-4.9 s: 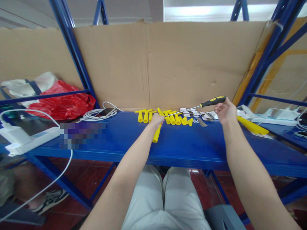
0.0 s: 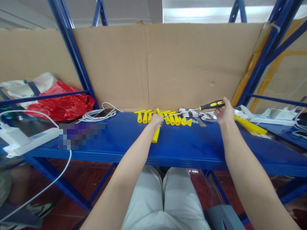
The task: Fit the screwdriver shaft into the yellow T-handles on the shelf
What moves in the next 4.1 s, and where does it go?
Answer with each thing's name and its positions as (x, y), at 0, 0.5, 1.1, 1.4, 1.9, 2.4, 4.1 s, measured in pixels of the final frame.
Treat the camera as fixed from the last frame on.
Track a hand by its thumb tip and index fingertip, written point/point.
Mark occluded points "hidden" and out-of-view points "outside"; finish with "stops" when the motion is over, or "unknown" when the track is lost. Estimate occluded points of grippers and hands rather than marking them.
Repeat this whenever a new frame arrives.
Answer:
yellow T-handle: (157, 128) (157, 128) (158, 128) (158, 129) (157, 128) hidden (165, 116)
black and yellow screwdriver: (196, 109) (195, 108) (196, 108) (196, 109) (193, 114) (182, 123) (181, 125)
right hand: (223, 96)/(225, 104) (220, 93)/(222, 103) (222, 93)/(223, 104) (223, 96)/(225, 103) (213, 98)/(217, 104) (196, 120)/(199, 124) (195, 121)/(194, 123)

